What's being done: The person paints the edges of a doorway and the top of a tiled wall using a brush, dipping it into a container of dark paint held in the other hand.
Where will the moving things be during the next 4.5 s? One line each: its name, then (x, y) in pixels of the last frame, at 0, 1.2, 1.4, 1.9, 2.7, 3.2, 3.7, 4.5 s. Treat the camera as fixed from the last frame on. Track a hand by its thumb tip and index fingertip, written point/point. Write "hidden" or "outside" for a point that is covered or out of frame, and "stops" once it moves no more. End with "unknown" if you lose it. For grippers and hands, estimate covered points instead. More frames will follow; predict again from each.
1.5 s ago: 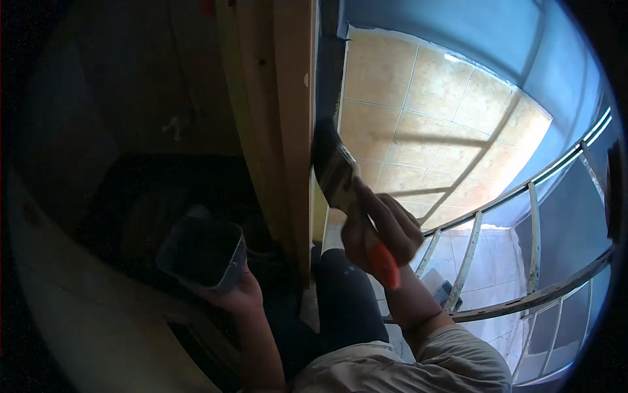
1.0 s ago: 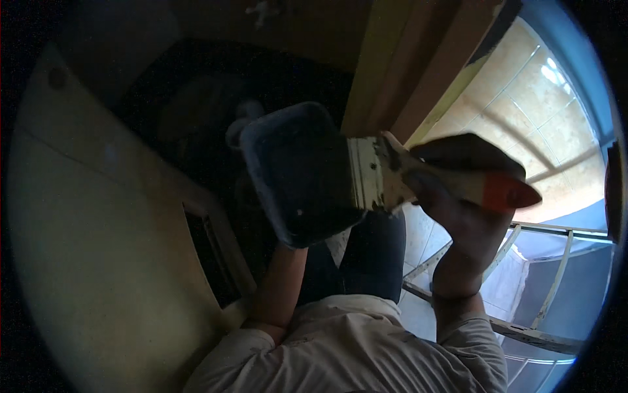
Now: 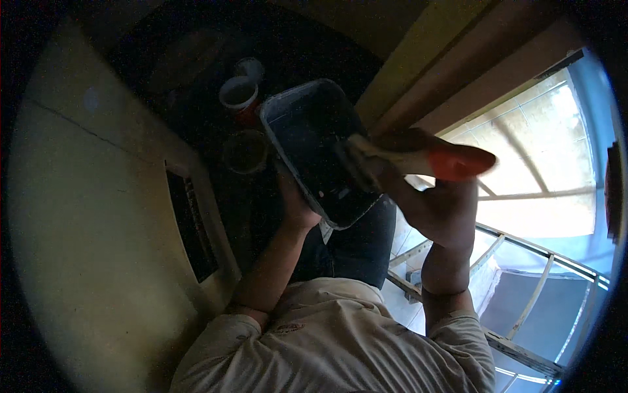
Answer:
paintbrush with orange-tipped handle: (388, 163) (300, 195) (298, 199) (322, 205) (375, 188) (385, 189) (394, 187) (408, 185)
rectangular plastic paint container: (321, 153) (293, 150) (290, 153) (296, 164) (297, 169) (336, 175) (341, 177) (336, 163)
left hand: (315, 181)/(293, 140) (254, 178)/(280, 157) (253, 182)/(277, 162) (270, 185)/(292, 167) (280, 181)/(297, 159) (290, 171)/(326, 157) (296, 171)/(334, 157) (289, 154)/(324, 142)
right hand: (375, 170)/(379, 143) (314, 215)/(311, 181) (307, 213)/(310, 180) (322, 216)/(333, 190) (366, 196)/(377, 177) (378, 195)/(379, 178) (385, 190)/(384, 174) (410, 187)/(414, 168)

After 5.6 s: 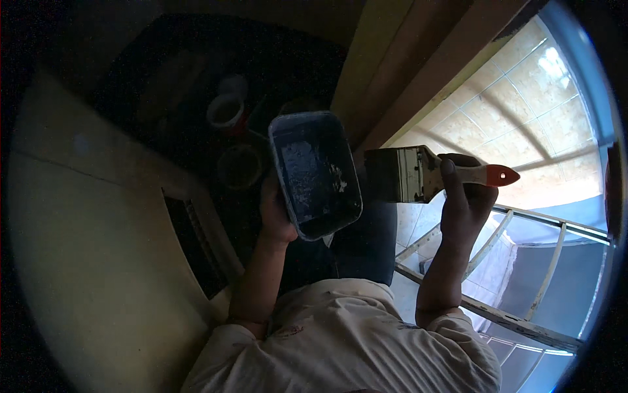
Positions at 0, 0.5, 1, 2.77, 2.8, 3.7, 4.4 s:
paintbrush with orange-tipped handle: (434, 175) (532, 163) (565, 80) (432, 159) (422, 161) (527, 118) (501, 135)
rectangular plastic paint container: (315, 175) (316, 176) (312, 177) (307, 186) (304, 186) (316, 181) (319, 176)
left hand: (266, 168)/(301, 152) (276, 176)/(310, 153) (272, 179)/(308, 153) (277, 182)/(306, 162) (274, 183)/(304, 164) (279, 178)/(313, 154) (287, 174)/(312, 141)
right hand: (445, 164)/(447, 158) (538, 189)/(548, 173) (549, 71)/(586, 89) (422, 159)/(444, 153) (412, 169)/(433, 162) (517, 93)/(545, 98) (488, 136)/(521, 131)

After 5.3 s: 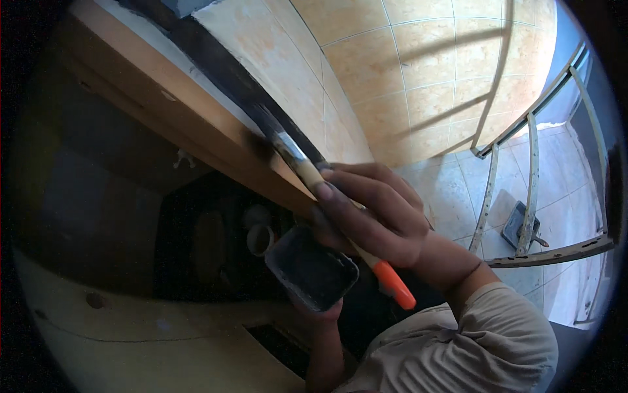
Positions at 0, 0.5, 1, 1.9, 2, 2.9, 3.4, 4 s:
paintbrush with orange-tipped handle: (316, 187) (330, 195) (305, 146) (327, 185) (343, 207) (373, 236) stops
rectangular plastic paint container: (311, 269) (306, 271) (297, 274) (302, 277) (301, 279) (299, 276) (298, 279) (296, 282)
left hand: (339, 267)/(300, 244) (319, 272)/(296, 247) (267, 286)/(282, 250) (280, 290)/(292, 257) (280, 293)/(293, 260) (283, 289)/(288, 259) (281, 297)/(282, 265) (278, 300)/(280, 267)
right hand: (322, 206)/(329, 185) (334, 212)/(337, 197) (287, 151)/(298, 110) (333, 194)/(329, 182) (349, 213)/(346, 206) (375, 244)/(372, 236) (370, 236)/(369, 226) (372, 234)/(370, 225)

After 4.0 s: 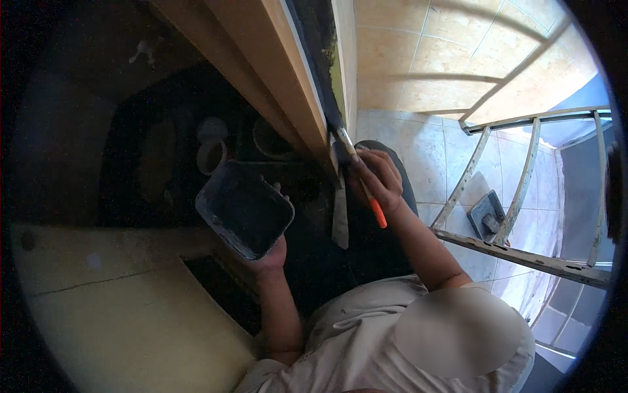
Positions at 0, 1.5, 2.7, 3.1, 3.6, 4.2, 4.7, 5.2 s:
paintbrush with orange-tipped handle: (354, 165) (356, 133) (366, 148) (357, 138) (334, 182) (424, 187) (373, 161) (352, 165)
rectangular plastic paint container: (244, 211) (227, 210) (236, 200) (238, 199) (229, 199) (228, 175) (229, 174) (243, 176)
left hand: (219, 233)/(227, 189) (206, 230)/(218, 180) (212, 217)/(231, 167) (214, 209)/(233, 165) (215, 215)/(230, 168) (207, 187)/(232, 140) (215, 180)/(235, 144) (241, 185)/(257, 146)
right hand: (350, 168)/(352, 155) (362, 140)/(366, 123) (353, 161)/(368, 140) (346, 157)/(359, 134) (329, 201)/(336, 179) (442, 184)/(430, 170) (389, 192)/(392, 162) (354, 188)/(361, 163)

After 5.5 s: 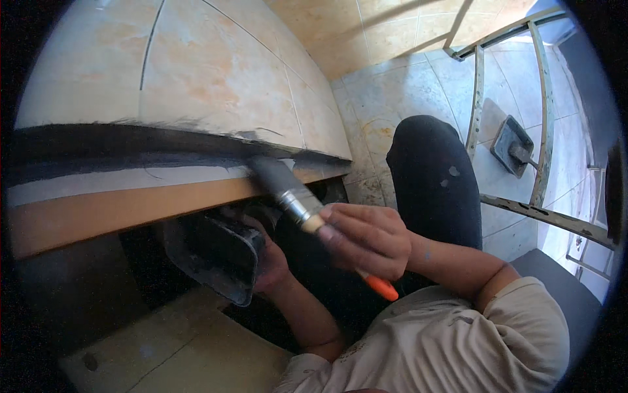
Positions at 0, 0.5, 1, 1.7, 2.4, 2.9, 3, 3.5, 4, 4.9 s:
paintbrush with orange-tipped handle: (316, 225) (300, 226) (309, 198) (317, 202) (310, 212) (326, 200) (328, 205) (328, 215) (324, 204) (312, 212)
rectangular plastic paint container: (214, 258) (211, 260) (216, 256) (210, 264) (192, 273) (203, 259) (204, 262) (208, 261) (204, 272) (182, 266)
left hand: (217, 268)/(215, 221) (208, 265)/(212, 221) (216, 261)/(220, 223) (206, 291)/(198, 231) (187, 298)/(174, 238) (196, 286)/(190, 226) (196, 288)/(193, 227) (201, 291)/(197, 231) (206, 298)/(191, 246) (176, 291)/(168, 227)
right hand: (335, 238)/(325, 224) (321, 245)/(313, 232) (327, 228)/(321, 210) (329, 226)/(313, 202) (326, 237)/(312, 216) (334, 228)/(322, 201) (338, 229)/(326, 201) (340, 240)/(327, 215) (336, 231)/(322, 206) (330, 242)/(315, 212)

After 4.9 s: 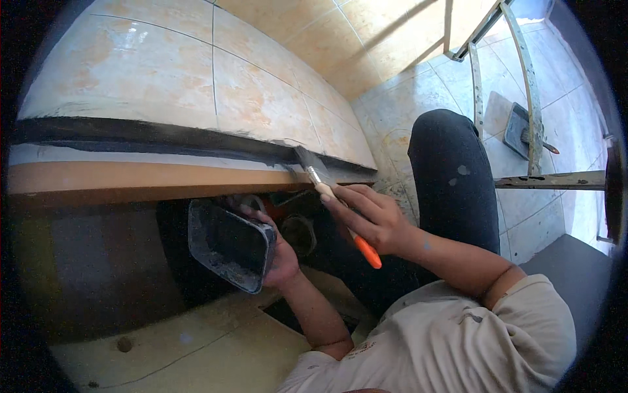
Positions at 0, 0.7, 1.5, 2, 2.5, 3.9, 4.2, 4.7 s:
paintbrush with orange-tipped handle: (330, 196) (301, 202) hidden hidden hidden (228, 160) (283, 174) (329, 182)
rectangular plastic paint container: (232, 246) (227, 245) (224, 263) (216, 270) (215, 268) (224, 278) (227, 271) (233, 259)
left hand: (224, 265)/(222, 217) (215, 265)/(210, 220) (220, 293)/(199, 257) (213, 294)/(193, 262) (219, 283)/(196, 262) (219, 300)/(205, 259) (220, 293)/(210, 250) (225, 285)/(219, 238)
right hand: (347, 222)/(330, 194) (324, 221)/(292, 204) unknown

